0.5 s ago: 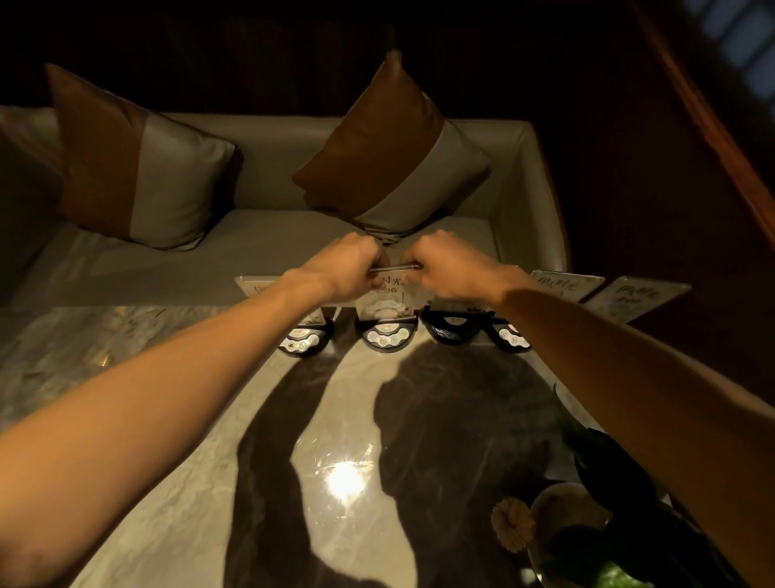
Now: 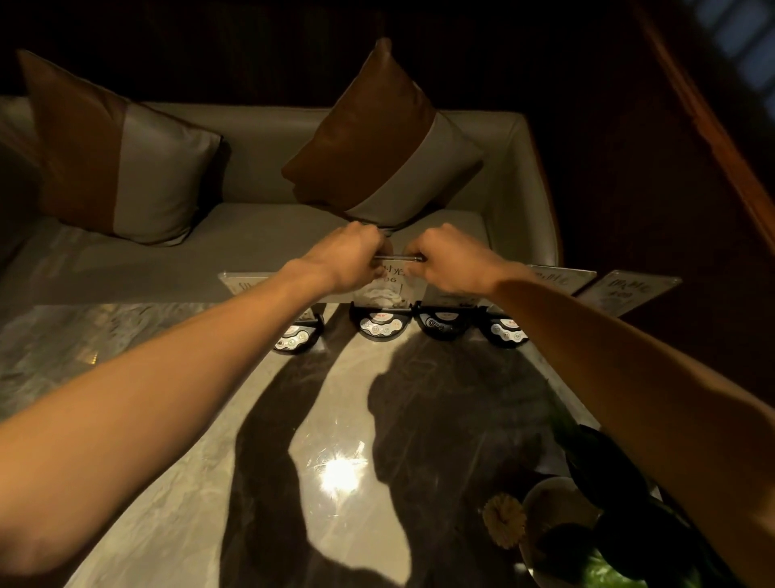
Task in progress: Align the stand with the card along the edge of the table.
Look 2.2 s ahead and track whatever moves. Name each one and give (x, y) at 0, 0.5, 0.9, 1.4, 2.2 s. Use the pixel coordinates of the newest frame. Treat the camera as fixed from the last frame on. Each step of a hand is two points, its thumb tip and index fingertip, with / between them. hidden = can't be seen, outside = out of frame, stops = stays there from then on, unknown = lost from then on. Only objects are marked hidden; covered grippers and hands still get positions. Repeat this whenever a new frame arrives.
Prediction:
clear card stand with black button base: (299, 323) (281, 313) (274, 312) (296, 302) (295, 301)
left hand: (383, 272)/(385, 265) (260, 309)/(272, 276) (255, 285)/(256, 276) (284, 274)/(285, 272) (285, 270)/(290, 262)
right hand: (408, 266)/(404, 267) (340, 278)/(343, 245) (296, 271)/(288, 272) (326, 264)/(318, 265) (325, 263)/(321, 266)

